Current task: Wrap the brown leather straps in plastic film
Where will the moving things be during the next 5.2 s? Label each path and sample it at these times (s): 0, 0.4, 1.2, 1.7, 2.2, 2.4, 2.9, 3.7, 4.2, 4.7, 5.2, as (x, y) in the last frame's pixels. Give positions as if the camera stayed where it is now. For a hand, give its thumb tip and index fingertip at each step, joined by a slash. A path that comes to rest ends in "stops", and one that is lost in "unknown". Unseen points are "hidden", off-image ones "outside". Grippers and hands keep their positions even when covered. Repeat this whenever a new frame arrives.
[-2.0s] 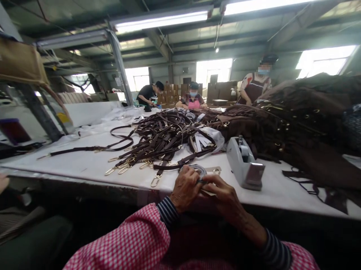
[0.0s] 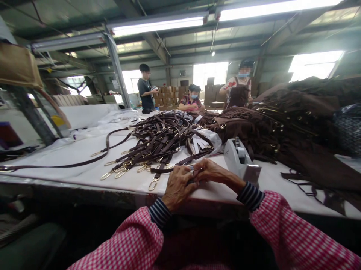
coiled strap wrapped in plastic film: (191, 174) (193, 175) (195, 175) (193, 174) (198, 175) (198, 174) (196, 175) (203, 182) (197, 188) (192, 192) (189, 205)
left hand: (199, 184)/(198, 179) (198, 183)/(200, 179) (195, 184)/(195, 182) (196, 183)/(193, 183) (200, 182)/(199, 183) (200, 181)/(199, 182) (201, 182)/(199, 181) (207, 191)/(206, 198) (203, 198)/(202, 204) (192, 196)/(195, 207) (188, 197)/(190, 212)
right hand: (197, 179)/(195, 180) (198, 176)/(197, 180) (202, 190)/(195, 186) (212, 187)/(203, 179) (253, 162)/(253, 169) (253, 162)/(252, 167) (260, 164)/(263, 172) (240, 198)/(245, 209) (208, 202)/(215, 215) (197, 196)/(205, 210) (192, 202)/(199, 221)

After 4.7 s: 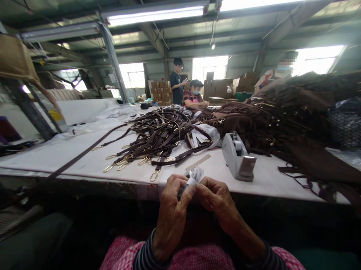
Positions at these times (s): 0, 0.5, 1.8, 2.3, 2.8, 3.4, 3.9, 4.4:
coiled strap wrapped in plastic film: (192, 182) (189, 194) hidden hidden (192, 112) (192, 112) (192, 112) hidden
brown leather strap with gold buckle: hidden hidden hidden hidden hidden (176, 132) (178, 145) (198, 175)
right hand: (197, 184)/(204, 197) (191, 189)/(198, 206) unknown

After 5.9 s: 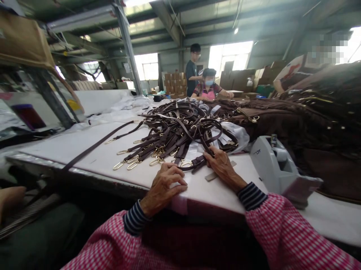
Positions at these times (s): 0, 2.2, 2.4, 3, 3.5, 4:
brown leather strap with gold buckle: (202, 143) (207, 153) stops
translucent plastic film sleeve: (182, 194) (161, 236) (183, 225) (173, 235) (161, 242) (178, 226)
left hand: (189, 187)/(187, 188) (172, 208)/(176, 220) (188, 269)/outside (166, 234)/(180, 251) (173, 222)/(178, 196) (190, 234)/(186, 217)
right hand: (205, 153)/(206, 157) outside/(182, 266) (192, 213)/(175, 233) outside outside/(169, 260) (181, 218)/(186, 236)

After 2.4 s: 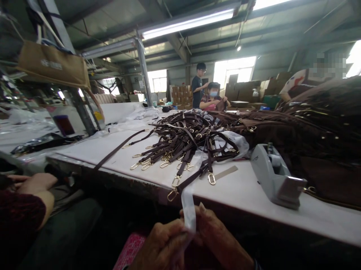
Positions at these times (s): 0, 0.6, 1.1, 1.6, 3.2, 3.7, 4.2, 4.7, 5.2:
brown leather strap with gold buckle: (210, 157) (210, 157) (210, 157) (210, 157) (211, 155) (211, 151) (194, 139) (184, 145) (184, 148)
translucent plastic film sleeve: (188, 212) (180, 217) (172, 220) (185, 209) (186, 215) (181, 216) (177, 217) (176, 222) (174, 219)
left hand: (192, 240)/(194, 251) (176, 213)/(186, 231) (182, 203)/(185, 189) (194, 214)/(191, 205) (186, 215)/(186, 227) unknown
right hand: (196, 204)/(182, 220) (171, 247)/(176, 261) (178, 243)/(178, 235) (187, 201)/(191, 217) (206, 143)/(210, 147) (208, 135)/(209, 140) (191, 124)/(190, 130) (182, 129)/(191, 149) (179, 132)/(179, 142)

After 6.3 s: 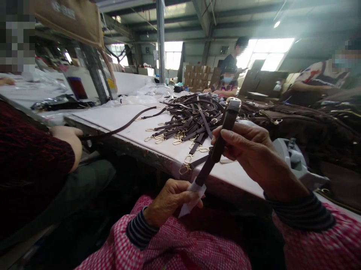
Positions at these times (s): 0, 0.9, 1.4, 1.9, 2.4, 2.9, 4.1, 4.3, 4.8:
brown leather strap with gold buckle: (220, 143) (228, 151) (228, 155) (229, 161) (230, 159) (229, 163) (249, 180) (253, 185) (262, 183)
translucent plastic film sleeve: (192, 198) (203, 193) (202, 189) (200, 196) (201, 185) (204, 194) stops
left hand: (199, 194)/(202, 199) (217, 208)/(212, 198) (215, 201)/(214, 183) (217, 208)/(212, 192) (211, 190)/(211, 182) (221, 198)/(219, 185) (221, 196)/(209, 200) (227, 202)/(215, 206) (225, 202)/(212, 208)
right hand: (220, 132)/(214, 136) (221, 158)/(215, 158) (221, 160)/(215, 161) (220, 174)/(215, 172) (218, 169)/(212, 170) (221, 177)/(215, 178) (230, 190)/(226, 186) (232, 193)/(230, 188) (237, 188)/(235, 183)

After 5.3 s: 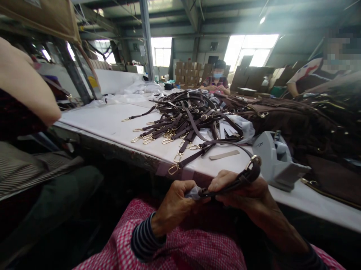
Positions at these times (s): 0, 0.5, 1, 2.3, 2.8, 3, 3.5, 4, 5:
brown leather strap with gold buckle: (240, 181) (235, 178) (235, 179) (236, 172) (234, 169) (233, 169) (244, 184) (238, 188) (233, 190)
translucent plastic film sleeve: (194, 194) (193, 193) (192, 191) (188, 190) (190, 192) (191, 192) (194, 195) (193, 196) (205, 210)
left hand: (212, 198)/(196, 204) (213, 201)/(199, 203) (200, 194)/(199, 196) (195, 191)/(195, 179) (197, 191)/(195, 195) (197, 192)/(196, 195) (212, 209)/(201, 208) (210, 203)/(196, 209) (226, 220)/(218, 223)
right hand: (219, 197)/(216, 191) (214, 194)/(212, 188) (215, 198)/(212, 194) (217, 175)/(218, 172) (214, 174)/(215, 171) (213, 175)/(214, 172) (217, 196)/(217, 191) (215, 203)/(212, 198) (240, 189)/(225, 183)

